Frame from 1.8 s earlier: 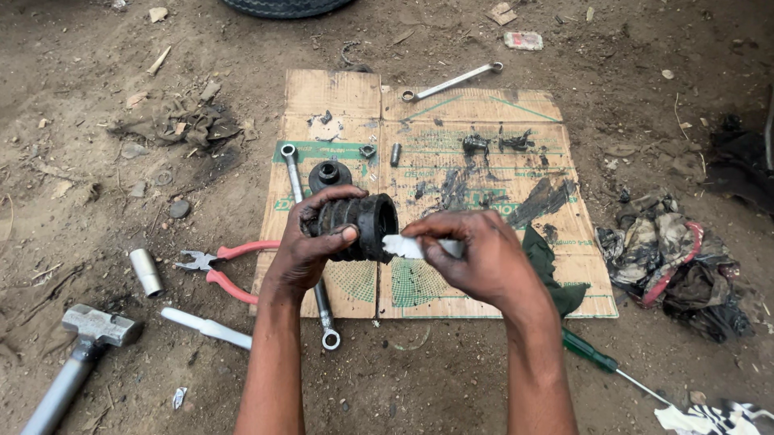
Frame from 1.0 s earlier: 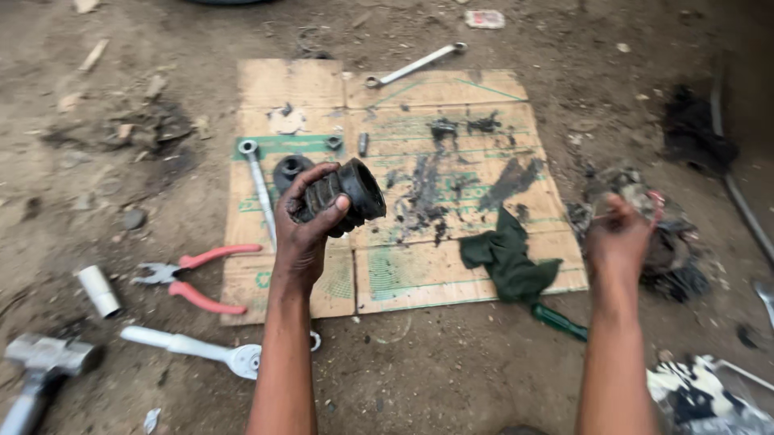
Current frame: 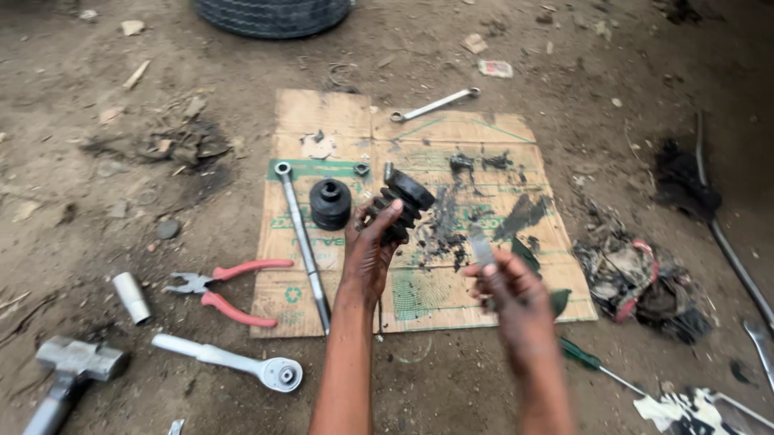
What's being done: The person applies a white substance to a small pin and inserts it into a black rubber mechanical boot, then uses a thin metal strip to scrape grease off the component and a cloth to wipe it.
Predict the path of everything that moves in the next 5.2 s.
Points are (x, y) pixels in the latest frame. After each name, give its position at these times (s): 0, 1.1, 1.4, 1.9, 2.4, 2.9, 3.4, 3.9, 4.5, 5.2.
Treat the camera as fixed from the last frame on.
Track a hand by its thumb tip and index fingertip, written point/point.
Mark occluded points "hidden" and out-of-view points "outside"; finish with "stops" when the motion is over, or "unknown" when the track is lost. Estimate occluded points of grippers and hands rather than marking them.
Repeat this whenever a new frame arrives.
black ribbed rubber boot: (397, 208) (368, 236) (372, 244) (379, 242) (378, 228) (380, 231) (375, 224) (386, 223) (357, 229) (355, 216)
thin metal strip: (485, 257) (398, 257) (395, 268) (395, 268) (399, 243) (436, 239) (411, 250) (411, 250) (382, 258) (386, 250)
left hand: (392, 203)/(385, 196) (363, 221)/(373, 220) (372, 233)/(376, 233) (388, 241)/(383, 233) (371, 211)/(376, 207) (358, 214)/(380, 209) (351, 212)/(367, 201) (402, 224)/(371, 205) (351, 224)/(343, 213) (345, 214)/(335, 198)
right hand: (487, 269)/(480, 252) (407, 269)/(400, 261) (404, 275)/(405, 274) (399, 275)/(403, 279) (401, 257)/(403, 250) (430, 252)/(427, 244) (416, 263)/(415, 249) (415, 257)/(416, 254) (391, 262)/(389, 258) (392, 257)/(391, 252)

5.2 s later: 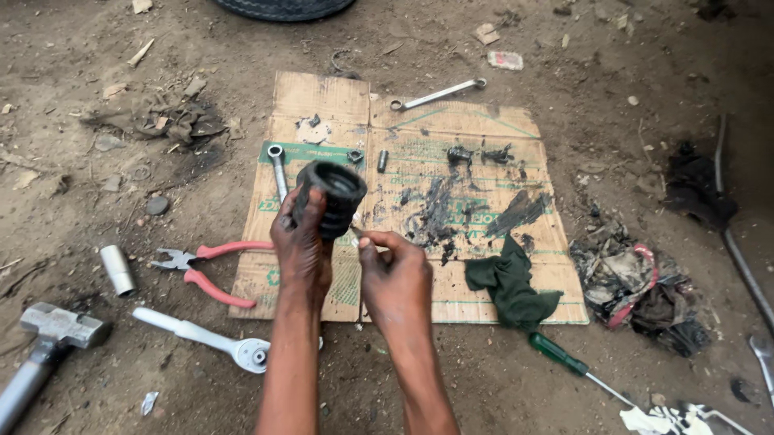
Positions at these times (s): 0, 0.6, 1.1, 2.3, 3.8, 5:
black ribbed rubber boot: (331, 199) (329, 213) (325, 221) (352, 217) (337, 214) (322, 207)
thin metal strip: (359, 234) (352, 232) (346, 243) (382, 256) (358, 243) (386, 252)
left hand: (317, 196)/(315, 181) (307, 211)/(309, 200) (280, 204)/(319, 198) (321, 188)/(358, 198) (297, 197)/(322, 190) (277, 187)/(321, 177)
right hand: (364, 242)/(365, 237) (351, 241)/(351, 241) (354, 248)/(352, 247) (378, 271)/(375, 255) (355, 250)/(358, 255) (368, 258)/(379, 241)

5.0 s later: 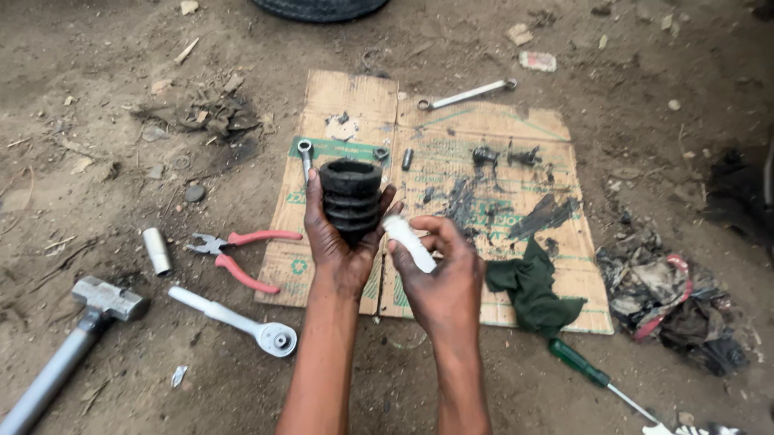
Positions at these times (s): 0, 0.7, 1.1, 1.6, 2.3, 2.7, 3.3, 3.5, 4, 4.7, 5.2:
black ribbed rubber boot: (351, 197) (364, 195) (381, 190) (384, 200) (378, 196) (379, 197) (377, 202) (382, 201) (374, 201) (387, 202) (386, 207)
thin metal strip: (410, 244) (393, 243) (412, 240) (414, 244) (415, 239) (416, 240) (425, 231) (425, 236) (412, 246) (426, 242) (425, 243)
left hand: (309, 175)/(350, 169) (326, 169)/(364, 168) (351, 172)/(363, 174) (369, 183)/(354, 189) (364, 181)/(346, 189) (363, 181)/(347, 185) (373, 192)/(358, 198) (389, 199)/(363, 180) (391, 196)/(371, 177) (398, 197)/(374, 171) (354, 186)/(363, 175)
right hand: (392, 249)/(404, 233) (381, 246)/(395, 228) (398, 239)/(411, 222) (402, 244)/(413, 228) (398, 241)/(410, 220) (398, 240)/(410, 220) (409, 233)/(421, 213) (408, 237)/(420, 219) (400, 246)/(409, 229) (412, 241)/(424, 226) (410, 244)/(421, 227)

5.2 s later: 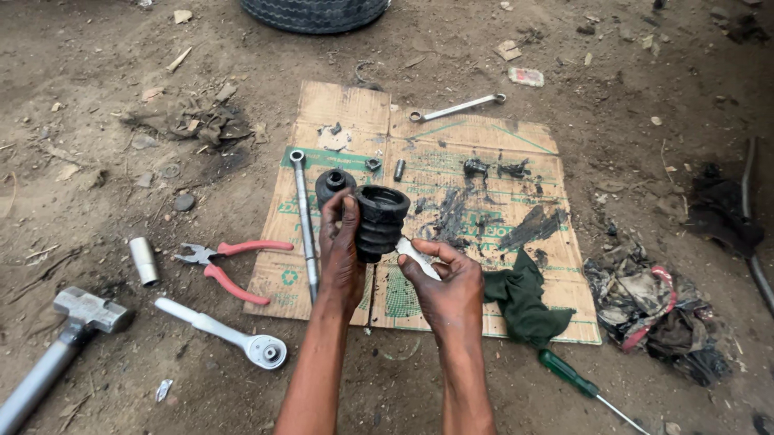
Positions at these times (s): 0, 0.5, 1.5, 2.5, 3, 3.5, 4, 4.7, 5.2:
black ribbed rubber boot: (379, 221) (363, 213) (368, 207) (362, 209) (374, 207) (367, 211) (367, 213) (363, 207) (370, 217)
thin metal strip: (417, 257) (391, 260) (410, 248) (397, 257) (415, 252) (404, 257) (407, 252) (400, 249) (412, 254)
left hand: (347, 200)/(356, 189) (355, 195)/(348, 180) (368, 193)/(353, 173) (373, 202)/(348, 178) (383, 203)/(360, 174) (373, 204)/(351, 179) (368, 204)/(349, 181) (342, 203)/(338, 187) (378, 224)/(364, 192)
right hand: (403, 258)/(413, 242) (377, 260)/(388, 243) (392, 252)/(403, 224) (385, 256)/(395, 235) (400, 252)/(411, 231) (386, 254)/(398, 233) (388, 256)/(401, 233) (380, 251)/(390, 226) (394, 255)/(404, 233)

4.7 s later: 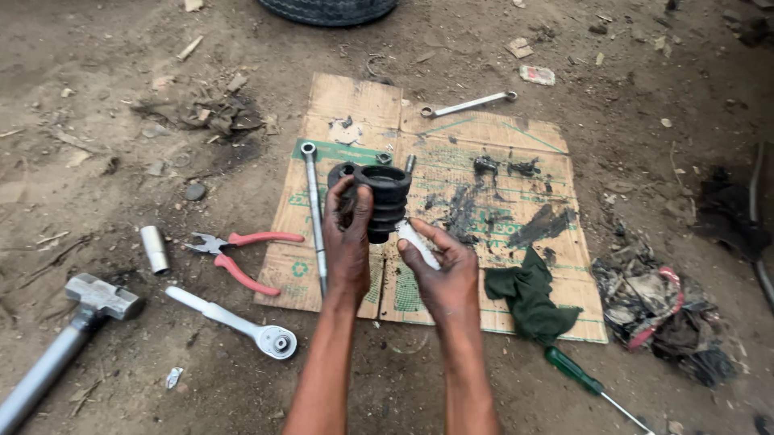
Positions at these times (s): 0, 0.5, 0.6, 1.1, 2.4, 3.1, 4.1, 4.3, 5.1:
black ribbed rubber boot: (381, 202) (390, 211) (382, 208) (376, 208) (399, 212) (401, 208) (411, 208) (408, 205) (412, 213)
thin metal strip: (417, 244) (429, 250) (423, 253) (418, 253) (437, 243) (431, 239) (431, 240) (428, 238) (437, 242)
left hand: (362, 196)/(356, 180) (399, 218)/(382, 186) (395, 213)/(380, 183) (391, 209)/(373, 180) (404, 198)/(385, 192) (388, 187)/(397, 184) (418, 195)/(403, 179) (426, 200)/(394, 176) (402, 206)/(400, 191)
right hand: (398, 246)/(408, 221) (411, 250)/(421, 228) (406, 253)/(416, 230) (400, 252)/(412, 230) (419, 251)/(432, 228) (423, 244)/(429, 232) (430, 250)/(437, 239) (428, 250)/(435, 240) (439, 254)/(442, 241)

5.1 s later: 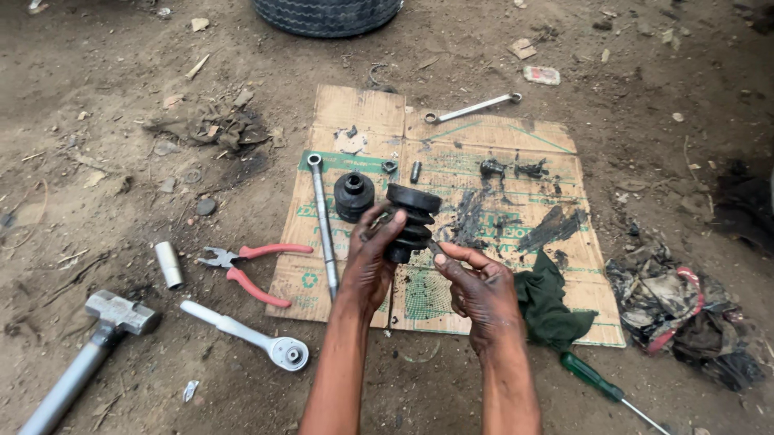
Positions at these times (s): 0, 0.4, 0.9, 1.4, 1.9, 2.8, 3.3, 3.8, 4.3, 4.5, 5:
black ribbed rubber boot: (409, 221) (411, 219) (409, 220) (387, 223) (384, 237) (391, 234) (388, 230) (396, 239) (399, 232) (405, 240) (390, 232)
thin metal strip: (435, 249) (432, 242) (427, 247) (414, 238) (399, 254) (415, 266) (428, 237) (416, 247) (436, 241) (429, 250) (414, 235)
left hand: (398, 215)/(397, 200) (398, 211)/(407, 210) (401, 213)/(405, 207) (393, 221)/(380, 225) (377, 222)/(364, 228) (381, 224)/(369, 228) (378, 224)/(364, 222) (391, 230)/(384, 210) (383, 219)/(389, 209) (389, 221)/(394, 210) (371, 220)/(378, 212)
right hand: (437, 261)/(440, 247) (430, 255)/(437, 241) (435, 258)/(433, 247) (409, 251)/(418, 240) (405, 261)/(410, 255) (401, 264)/(412, 252) (417, 254)/(424, 245) (416, 254)/(424, 247) (435, 255)/(441, 245) (433, 255)/(433, 250) (412, 249)/(419, 238)

